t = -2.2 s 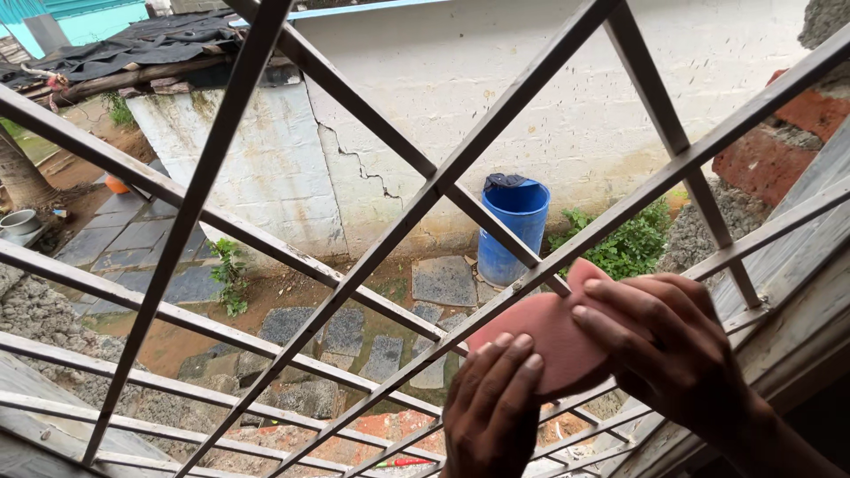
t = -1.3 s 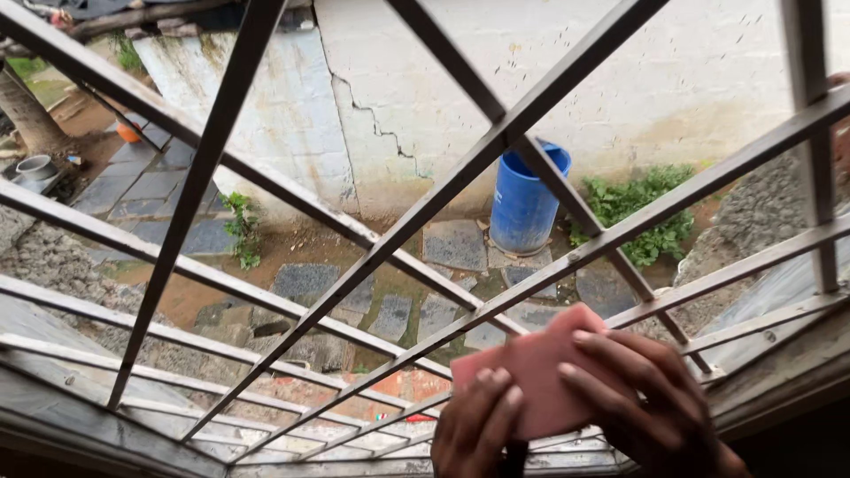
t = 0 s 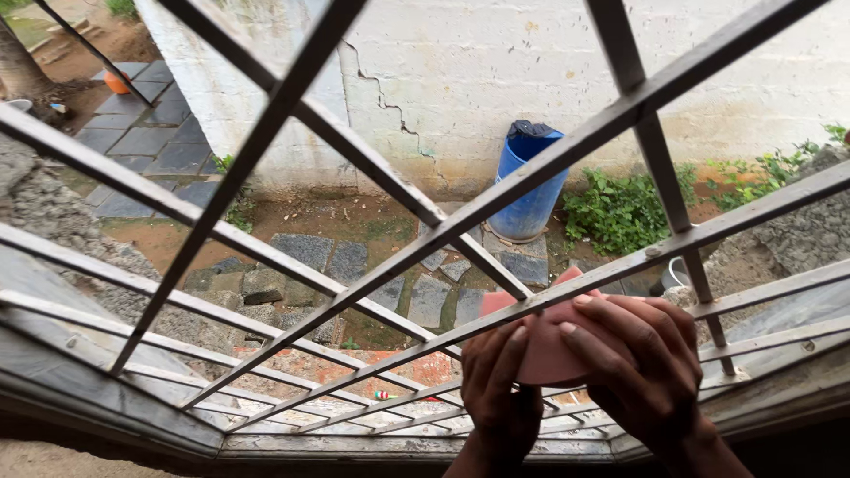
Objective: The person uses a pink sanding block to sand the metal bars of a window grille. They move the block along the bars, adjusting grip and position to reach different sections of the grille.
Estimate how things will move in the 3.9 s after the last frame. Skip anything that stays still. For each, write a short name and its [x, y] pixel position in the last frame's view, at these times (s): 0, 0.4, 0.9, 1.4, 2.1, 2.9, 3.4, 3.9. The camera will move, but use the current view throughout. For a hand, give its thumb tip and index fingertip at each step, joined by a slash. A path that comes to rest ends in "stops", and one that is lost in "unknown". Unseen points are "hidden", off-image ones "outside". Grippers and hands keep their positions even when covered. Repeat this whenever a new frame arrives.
pink sanding block: [545, 340] [560, 351] [533, 413] [508, 406] [476, 392] [481, 410] [437, 453] [376, 414]
left hand: [531, 353]/[522, 328] [532, 374]/[538, 343] [505, 443]/[499, 409] [460, 464]/[434, 416] [421, 422]/[442, 405] [439, 430]/[462, 446] [395, 469]/[423, 477] [343, 436]/[357, 426]
right hand: [564, 350]/[570, 326] [594, 371]/[576, 336] [569, 473]/[624, 411] [510, 444]/[573, 382] [466, 432]/[531, 369] [475, 434]/[537, 387] outside/[482, 438] [373, 442]/[412, 387]

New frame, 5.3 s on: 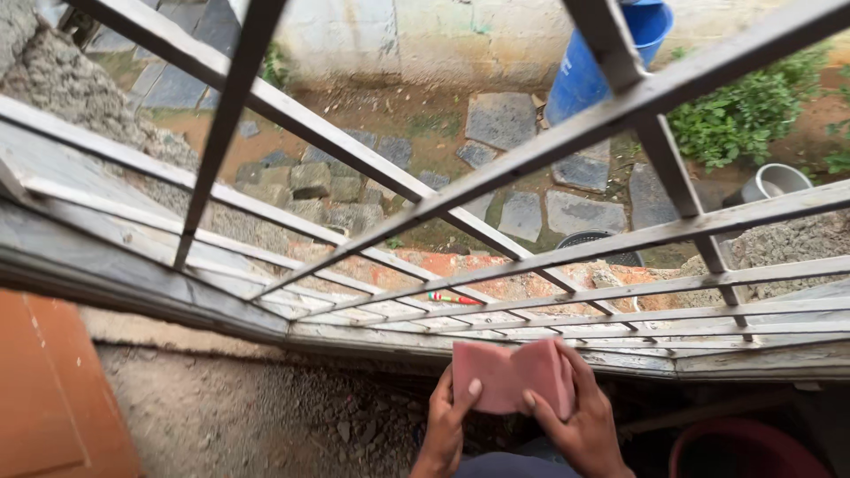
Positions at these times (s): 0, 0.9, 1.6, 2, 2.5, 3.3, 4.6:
pink sanding block: [509, 377] [482, 314] [489, 324] [451, 357] [416, 340] [412, 344] [423, 353]
left hand: [477, 383]/[473, 358] [469, 318]/[473, 301] [471, 329]/[478, 318] [438, 359]/[441, 347] [401, 346]/[409, 338] [396, 353]/[402, 342] [404, 344]/[405, 330]
right hand: [527, 399]/[560, 343] [496, 316]/[520, 286] [503, 328]/[528, 301] [467, 366]/[492, 329] [425, 341]/[445, 320] [422, 353]/[445, 322] [421, 368]/[452, 345]

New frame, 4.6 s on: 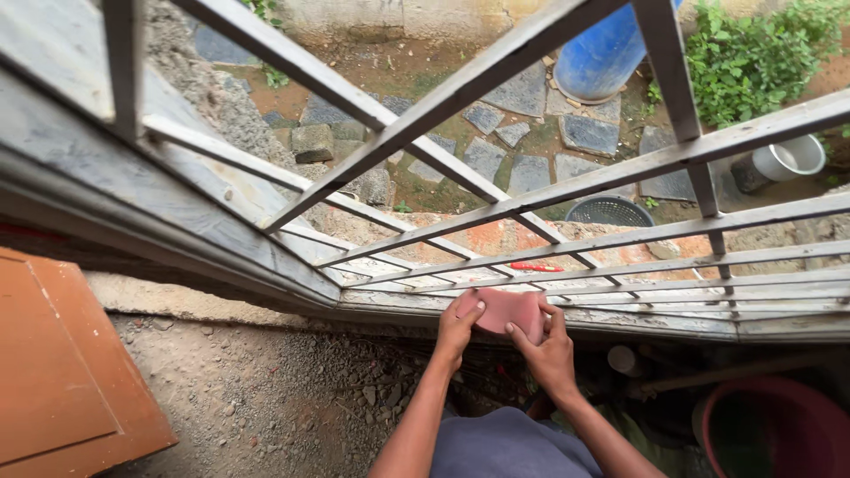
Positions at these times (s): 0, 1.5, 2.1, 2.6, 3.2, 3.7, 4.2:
pink sanding block: [505, 312] [472, 302] [589, 294] [573, 296] [764, 278] [715, 268] [709, 254]
left hand: [482, 303]/[476, 290] [446, 302]/[448, 298] [550, 287]/[562, 287] [532, 295]/[544, 296] [706, 274]/[711, 269] [655, 264]/[668, 263] [649, 255]/[659, 251]
right hand: [510, 327]/[538, 303] [485, 313]/[504, 283] [617, 312]/[653, 287] [594, 303]/[620, 280] [820, 288]/outside [742, 286]/[807, 262] [731, 265]/[811, 238]

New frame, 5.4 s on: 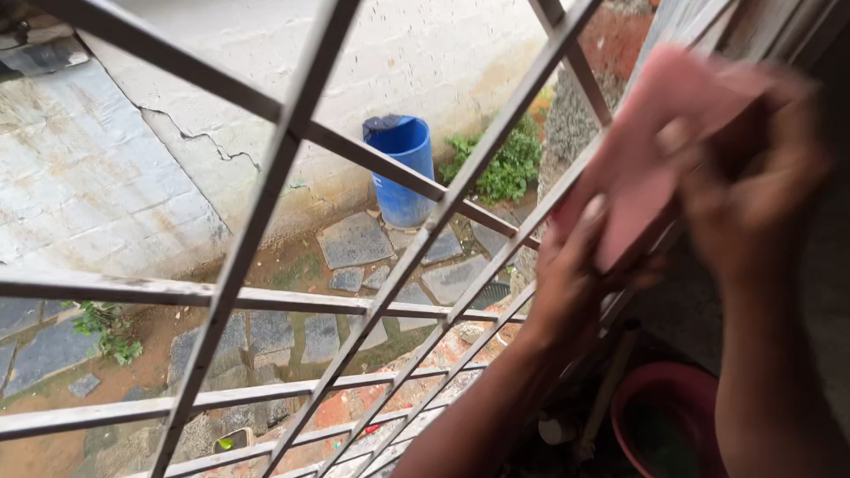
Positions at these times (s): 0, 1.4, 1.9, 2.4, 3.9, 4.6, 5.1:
pink sanding block: [651, 153] [523, 288] [614, 214] [595, 204] [468, 349] [458, 346] [467, 358]
left hand: [595, 208]/[620, 200] [490, 327]/[515, 324] [560, 268]/[590, 271] [564, 253]/[588, 250] [435, 381]/[436, 365] [436, 378]/[449, 374] [442, 387]/[455, 381]
right hand: [675, 139]/[722, 101] [535, 272]/[565, 227] [627, 195]/[682, 161] [609, 175]/[649, 128] [468, 354]/[495, 295] [461, 345]/[480, 297] [472, 351]/[492, 306]

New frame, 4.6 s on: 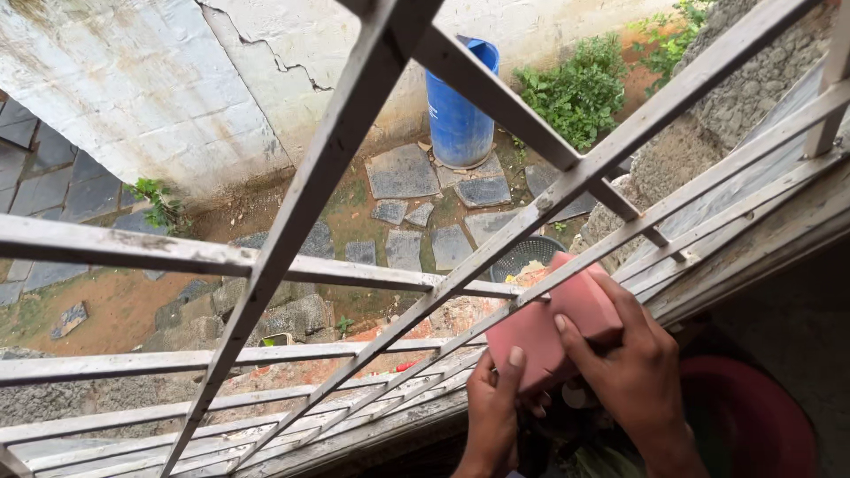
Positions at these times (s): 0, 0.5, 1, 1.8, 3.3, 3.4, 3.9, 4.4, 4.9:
pink sanding block: [551, 323] [557, 336] [516, 358] [516, 347] [468, 380] [473, 382] [469, 375] [474, 380] [464, 407]
left hand: [518, 352]/[528, 347] [522, 361]/[532, 355] [478, 378]/[491, 367] [486, 370]/[500, 362] [437, 398]/[455, 393] [449, 394]/[465, 394] [438, 393]/[455, 384] [451, 393]/[465, 387] [446, 428]/[459, 426]
right hand: [560, 324]/[593, 274] [568, 331]/[601, 285] [519, 378]/[558, 318] [514, 361]/[542, 311] [472, 393]/[486, 338] [477, 390]/[493, 344] [476, 386]/[491, 335] [481, 387]/[496, 340] [469, 420]/[488, 368]

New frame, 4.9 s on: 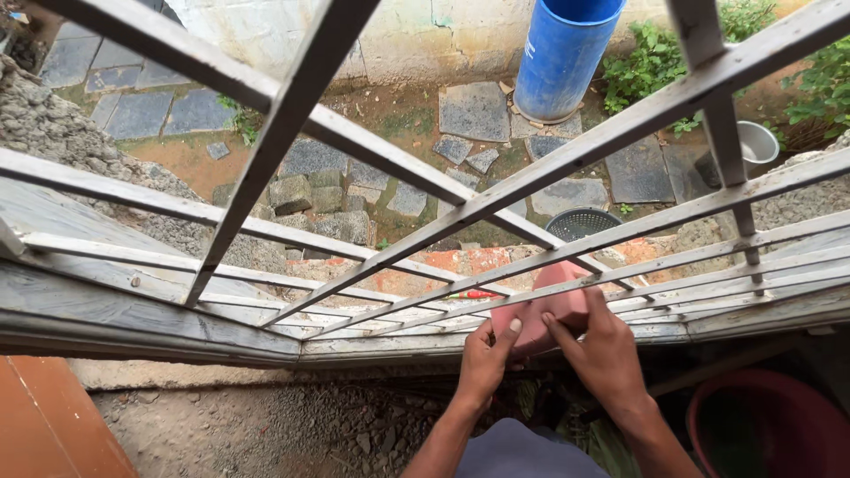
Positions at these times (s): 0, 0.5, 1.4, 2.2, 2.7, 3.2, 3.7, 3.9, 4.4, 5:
pink sanding block: [539, 309] [478, 354] [478, 323] [466, 362] [432, 345] [429, 343] [415, 343] [437, 361] [489, 339] [492, 335]
left hand: [515, 325]/[522, 330] [456, 362]/[467, 358] [465, 333]/[474, 330] [445, 371]/[453, 366] [414, 341]/[416, 328] [416, 349]/[420, 339] [402, 357]/[406, 345] [423, 377]/[425, 365] [468, 347]/[450, 327] [487, 332]/[468, 317]
right hand: [548, 319]/[579, 277] [486, 362]/[516, 320] [481, 335]/[502, 296] [467, 378]/[492, 333] [429, 356]/[458, 324] [427, 348]/[446, 332] [421, 353]/[440, 326] [442, 375]/[458, 334] [514, 345]/[523, 328] [518, 333]/[508, 331]

